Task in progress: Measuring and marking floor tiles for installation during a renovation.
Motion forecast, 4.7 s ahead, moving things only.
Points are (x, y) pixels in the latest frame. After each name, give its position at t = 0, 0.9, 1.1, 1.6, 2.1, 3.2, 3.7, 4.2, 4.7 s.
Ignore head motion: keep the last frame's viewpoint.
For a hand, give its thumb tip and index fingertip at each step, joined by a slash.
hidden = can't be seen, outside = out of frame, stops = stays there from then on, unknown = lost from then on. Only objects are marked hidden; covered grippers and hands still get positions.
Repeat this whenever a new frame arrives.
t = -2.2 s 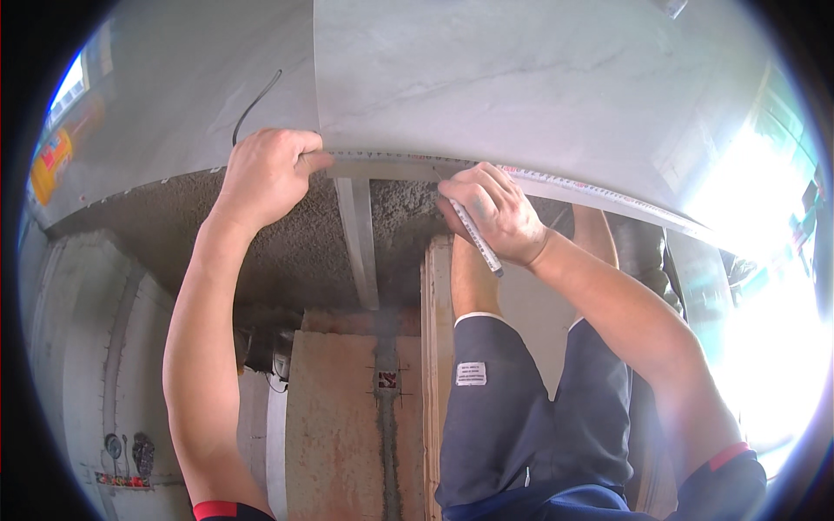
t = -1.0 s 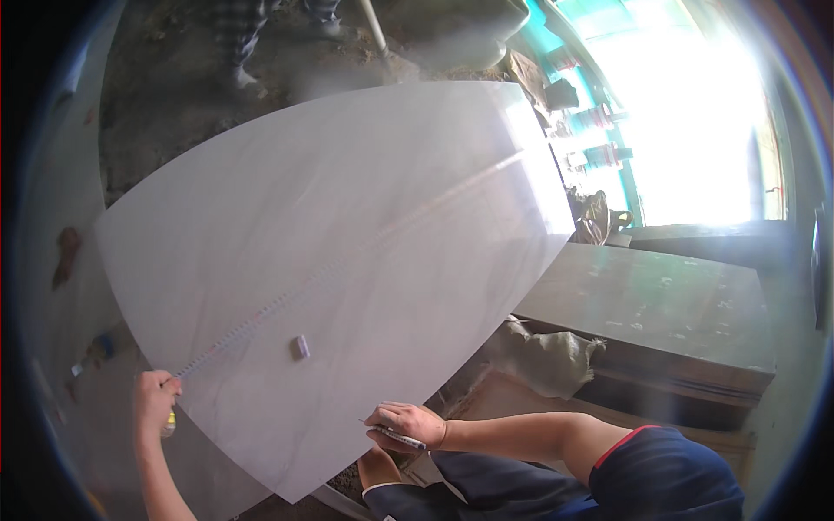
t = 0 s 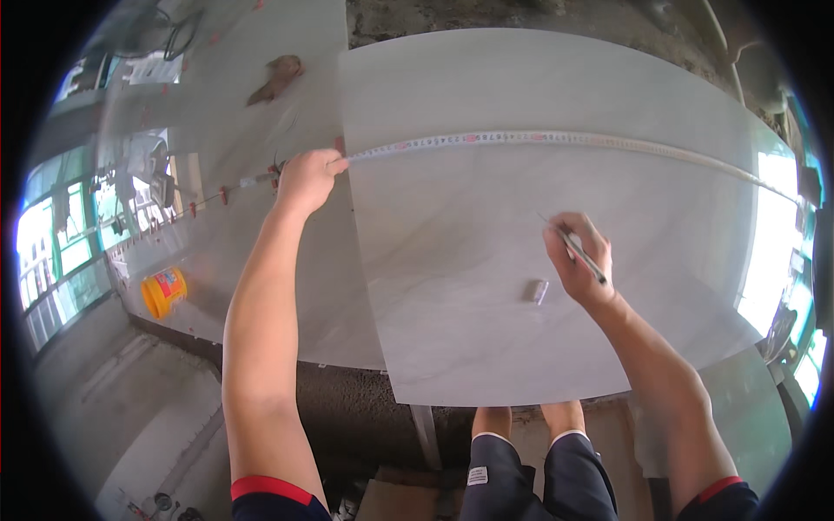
yellow tape measure: (521, 137) (486, 135) (490, 135) (489, 134) (487, 134) (489, 134) (504, 163) (591, 372) (553, 346)
white marker pen: (579, 253) (463, 172) (463, 172) (462, 171) (463, 170) (463, 167) (581, 258) (700, 329) (638, 267)
left hand: (342, 161)/(335, 169) (351, 155)/(352, 159) (355, 154)/(354, 158) (356, 156)/(355, 153) (352, 157)/(356, 154) (354, 154)/(353, 154) (342, 191)/(338, 198) (436, 428)/(434, 430) (453, 470)/(458, 475)
right hand: (550, 234)/(557, 225) (440, 160)/(441, 154) (439, 158)/(440, 153) (439, 159)/(442, 155) (436, 159)/(439, 153) (437, 158)/(442, 157) (550, 223)/(540, 222) (702, 302)/(686, 298) (611, 231)/(599, 234)

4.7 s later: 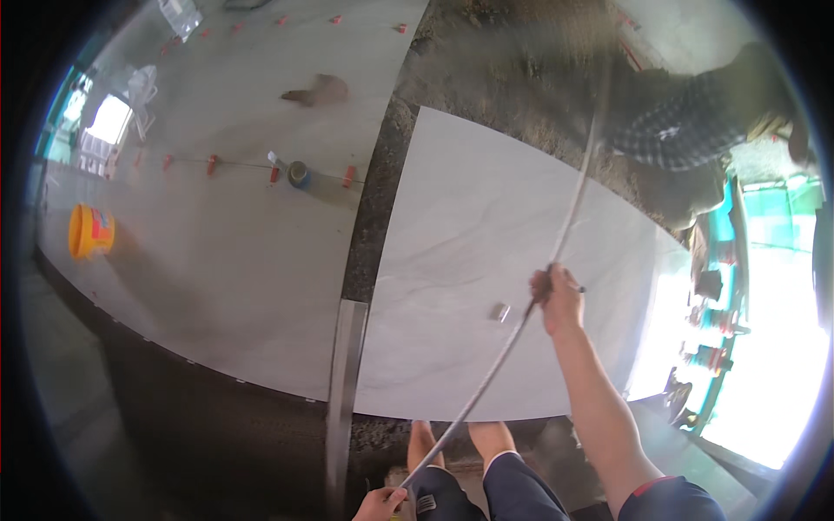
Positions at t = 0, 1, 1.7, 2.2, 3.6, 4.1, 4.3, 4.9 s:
yellow tape measure: (511, 344) (421, 296) (393, 296) (389, 287) (388, 281) (386, 283) (395, 281) (423, 291)
white marker pen: (571, 287) (438, 259) (421, 254) (470, 156) (441, 142) (441, 143) (457, 139) (478, 152)
left hand: (399, 488)/(404, 495) (397, 432)/(408, 447) (368, 424)/(380, 440) (352, 413)/(362, 432) unknown
right hand: (556, 264)/(546, 268) (422, 250)/(439, 254) (404, 244)/(424, 247) (436, 154)/(438, 156) (414, 154)/(419, 155) (414, 155)/(421, 157) (426, 149)/(430, 152) (450, 160)/(453, 163)

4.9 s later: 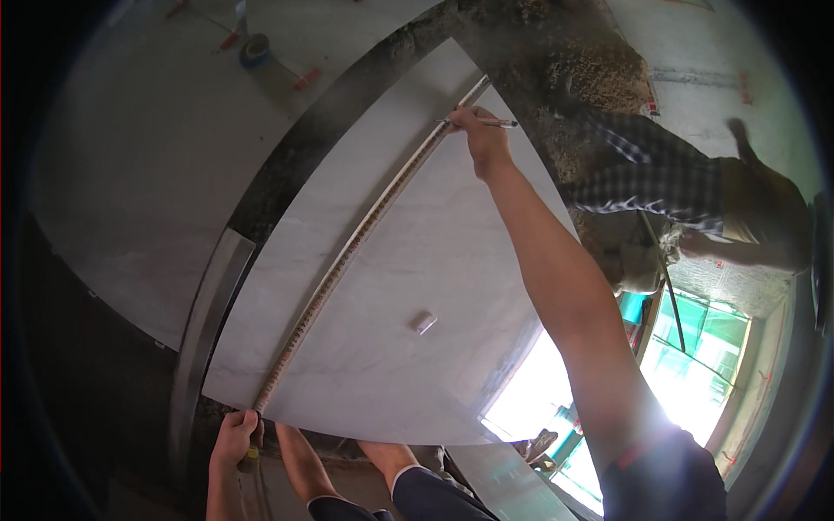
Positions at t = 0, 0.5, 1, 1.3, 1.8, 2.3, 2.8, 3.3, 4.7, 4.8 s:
yellow tape measure: (344, 258) (343, 262) (345, 259) (344, 260) (346, 259) (346, 261) (345, 263) (349, 265) (365, 288) (364, 279)
white marker pen: (491, 122) (488, 125) (490, 124) (487, 125) (488, 124) (487, 126) (487, 126) (500, 129) (394, 392) (390, 392)
right hand: (454, 113)/(453, 119) (452, 118)/(452, 123) (453, 119)/(455, 124) (452, 120)/(453, 124) (452, 119)/(453, 124) (450, 121)/(452, 127) (451, 122)/(453, 129) (469, 118)/(468, 120) (346, 359)/(367, 358) (346, 356)/(365, 357)

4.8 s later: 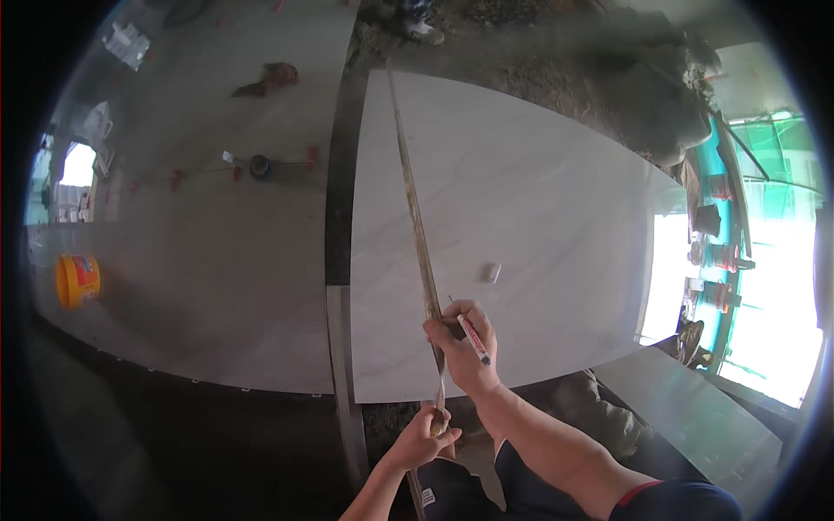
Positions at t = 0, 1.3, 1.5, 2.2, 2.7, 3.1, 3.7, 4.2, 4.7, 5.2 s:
yellow tape measure: (425, 267) (385, 346) (387, 355) (370, 300) (371, 264) (385, 268) (387, 275) (364, 269) (389, 261) (385, 244)
white marker pen: (472, 336) (461, 452) (456, 456) (428, 475) (396, 434) (394, 429) (390, 424) (397, 420) stops
left hand: (456, 428)/(443, 418) (426, 379)/(423, 380) (406, 368)/(408, 374) (361, 222)/(363, 225) (385, 177)/(368, 178) (396, 182)/(379, 166) (407, 213)/(405, 174) unknown
right hand: (429, 323)/(445, 318) (444, 462)/(451, 434) (442, 460)/(451, 438) (416, 476)/(428, 460) (393, 427)/(406, 421) (387, 421)/(401, 412) (376, 412)/(399, 406) (386, 405)/(397, 410) (395, 400)/(402, 406) (392, 403)/(402, 407)

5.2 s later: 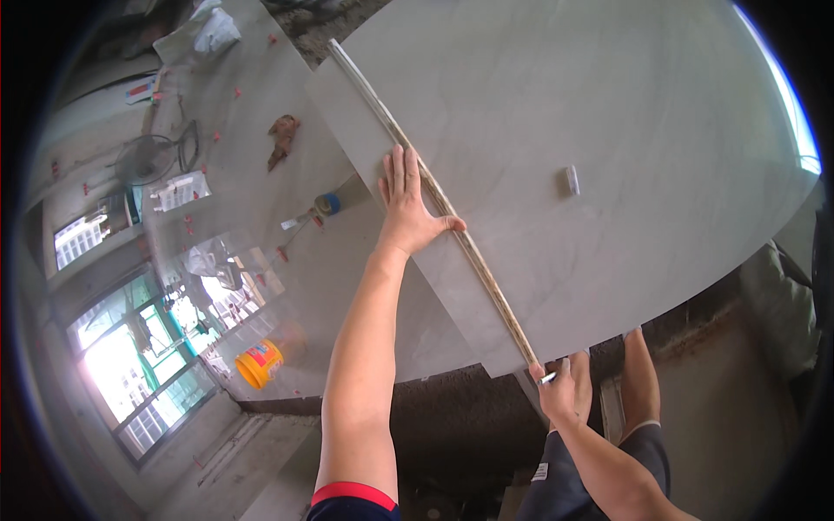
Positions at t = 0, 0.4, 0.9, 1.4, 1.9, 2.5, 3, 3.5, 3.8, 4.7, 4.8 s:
yellow tape measure: (446, 211) (473, 254) (486, 259) (456, 208) (454, 205) (455, 203) (474, 238) (501, 288) (503, 289) (471, 254) (479, 255)
white marker pen: (551, 375) (551, 375) (568, 383) (559, 235) (410, 119) (402, 111) (503, 283) (550, 390) (553, 396) (584, 411) (595, 409)
left hand: (468, 228)/(407, 148) (456, 218)/(407, 140) (466, 220)/(414, 135) (474, 235)/(415, 148) (473, 232)/(411, 147) (476, 230)/(416, 145) (469, 221)/(414, 144) (464, 221)/(408, 138) (464, 219)/(408, 136) (464, 230)/(409, 185) (466, 233)/(413, 198)
right hand: (535, 364)/(553, 361) (532, 361)/(553, 361) (556, 371)/(573, 368) (530, 215)/(530, 201) (395, 120)/(396, 104) (390, 114)/(392, 100) (492, 274)/(488, 256) (547, 376)/(544, 358) (552, 386)/(548, 368) (560, 416)/(576, 407) (567, 417)/(584, 407)

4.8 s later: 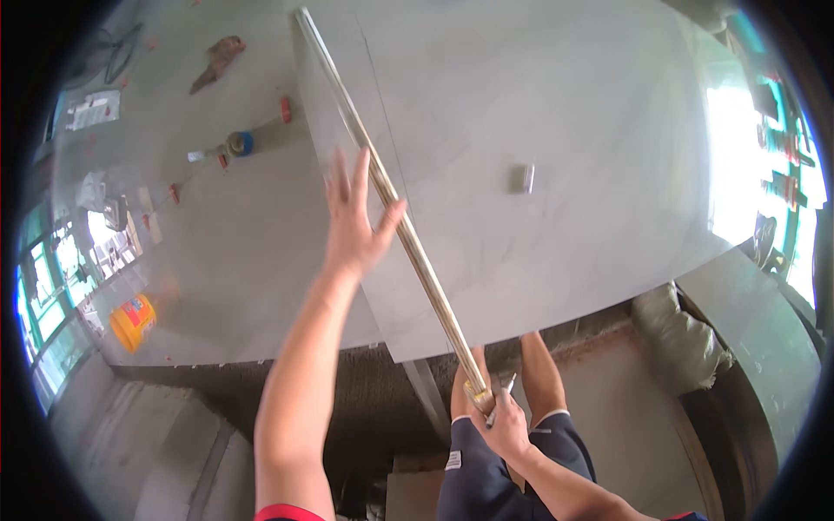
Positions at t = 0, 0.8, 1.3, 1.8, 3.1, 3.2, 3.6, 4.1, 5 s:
yellow tape measure: (405, 231) (446, 229) (555, 253) (389, 108) (372, 60) (372, 61) (374, 59) (376, 62) (344, 72)
white marker pen: (500, 402) (594, 241) (648, 83) (571, 56) (523, 46) (522, 46) (526, 47) (508, 27) (346, 41)
left hand: (403, 204)/(353, 152) (420, 311)/(437, 338) (527, 375)/(514, 368) (307, 189)/(276, 193) (310, 83)/(294, 97) stops
right hand: (472, 409)/(488, 399) (559, 224)/(551, 221) (616, 77)/(614, 80) (543, 44)/(548, 55) (502, 35)/(511, 39) (501, 35)/(510, 39) (497, 35)/(512, 38) (464, 6)/(458, 4) (323, 49)/(334, 52)

